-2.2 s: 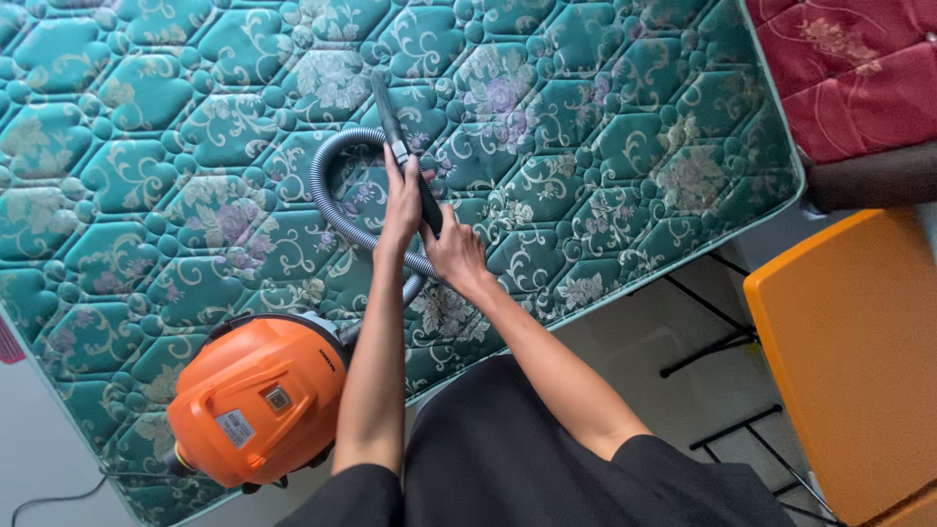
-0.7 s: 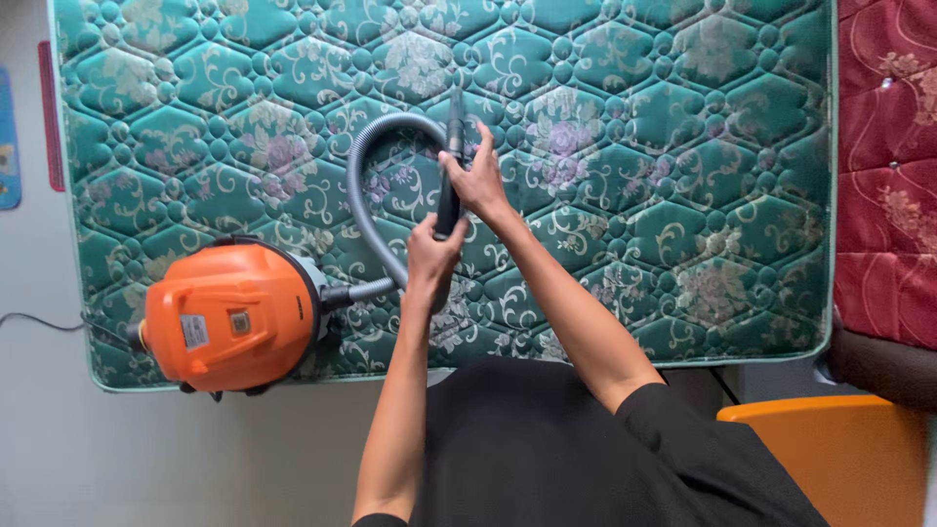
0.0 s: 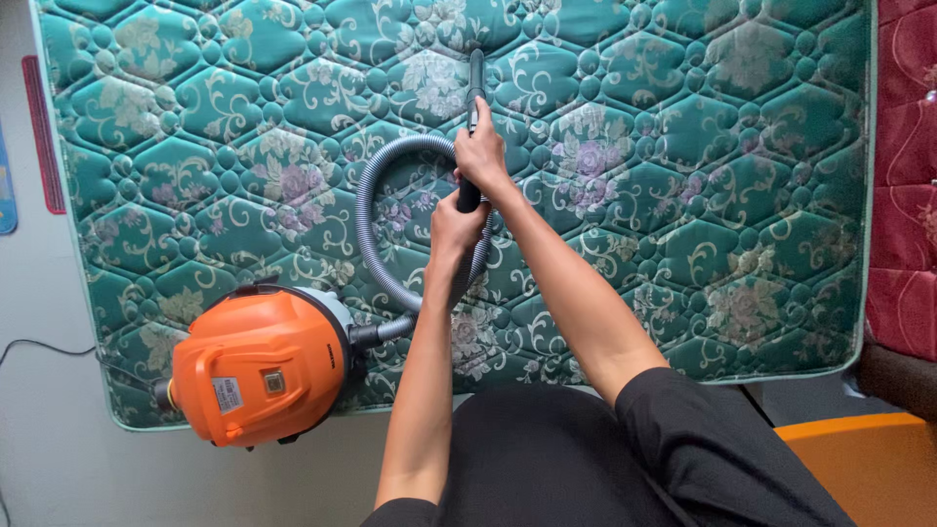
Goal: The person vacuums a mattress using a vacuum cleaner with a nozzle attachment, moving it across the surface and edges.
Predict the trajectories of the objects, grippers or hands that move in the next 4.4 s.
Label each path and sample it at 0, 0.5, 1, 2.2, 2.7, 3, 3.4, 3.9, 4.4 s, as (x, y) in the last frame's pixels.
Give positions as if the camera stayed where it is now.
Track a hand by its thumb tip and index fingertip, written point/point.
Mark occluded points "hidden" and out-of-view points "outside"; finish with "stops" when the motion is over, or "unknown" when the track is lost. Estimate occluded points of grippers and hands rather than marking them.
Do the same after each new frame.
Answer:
black vacuum nozzle wand with grey hose: (473, 132) (498, 179) (507, 204) (516, 164) (514, 164) (511, 165) (512, 181) (500, 153) (509, 172)
left hand: (486, 199)/(476, 203) (521, 271)/(493, 238) (526, 291)/(508, 283) (537, 260)/(519, 252) (531, 266)/(517, 258) (526, 266)/(514, 264) (531, 278)/(518, 272) (527, 239)/(518, 239) (534, 270)/(519, 262)
right hand: (467, 131)/(480, 97) (494, 176)/(510, 141) (499, 198)/(514, 161) (511, 174)/(523, 139) (508, 178)/(523, 141) (506, 174)/(520, 137) (509, 192)/(521, 156) (489, 145)/(505, 107) (504, 179)/(516, 144)

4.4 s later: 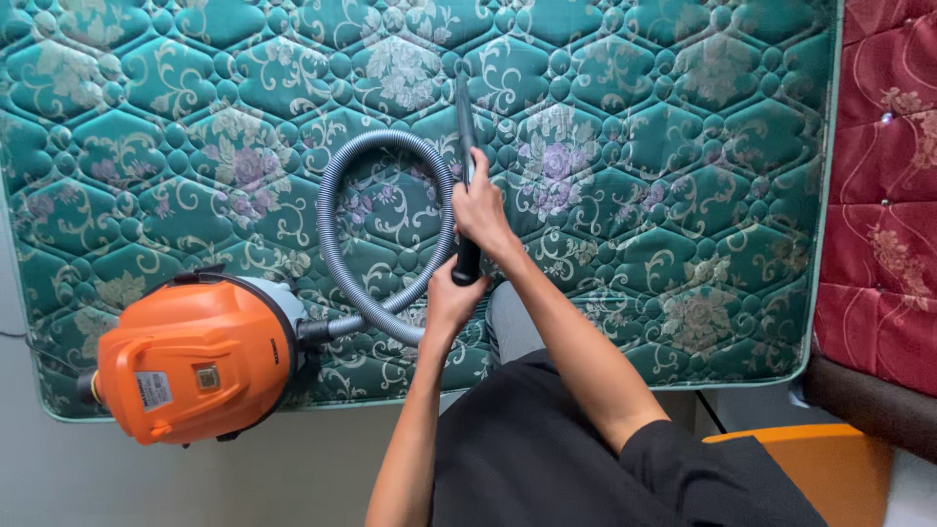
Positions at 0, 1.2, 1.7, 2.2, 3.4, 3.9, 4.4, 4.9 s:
black vacuum nozzle wand with grey hose: (468, 177) (467, 205) (476, 164) (484, 160) (476, 152) (482, 218) (464, 253) (463, 225)
left hand: (488, 278)/(475, 269) (478, 302)/(468, 298) (485, 260)/(472, 257) (490, 261)/(477, 257) (483, 247)/(471, 230) (478, 310)/(461, 279) (452, 345)/(442, 326) (469, 303)/(451, 296)
right hand: (463, 184)/(477, 150) (459, 211)/(478, 175) (470, 167)/(486, 134) (478, 168)/(494, 134) (470, 144)/(487, 111) (480, 219)/(494, 186) (445, 245)/(485, 213) (449, 241)/(471, 198)

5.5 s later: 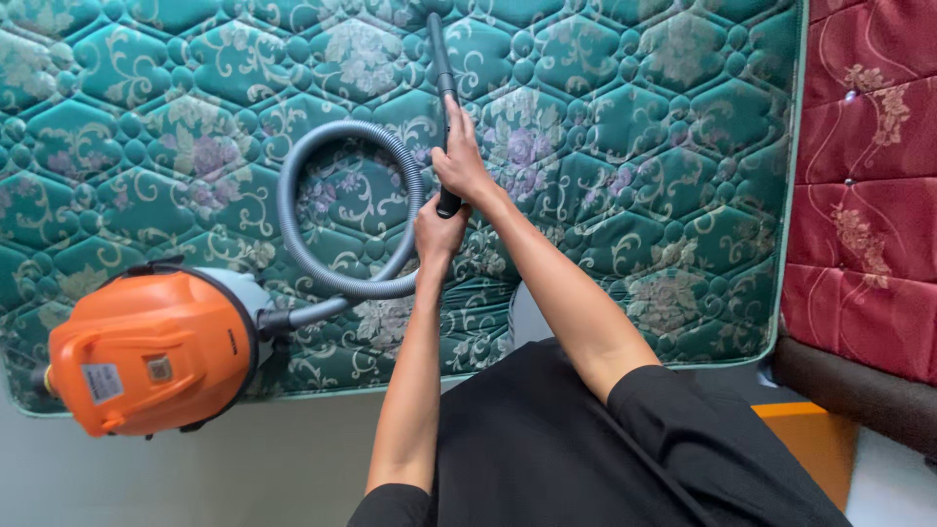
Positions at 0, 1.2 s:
black vacuum nozzle wand with grey hose: (448, 114) (445, 152)
left hand: (468, 204)/(454, 199) (463, 240)/(453, 246)
right hand: (440, 147)/(452, 93) (434, 181)/(450, 129)

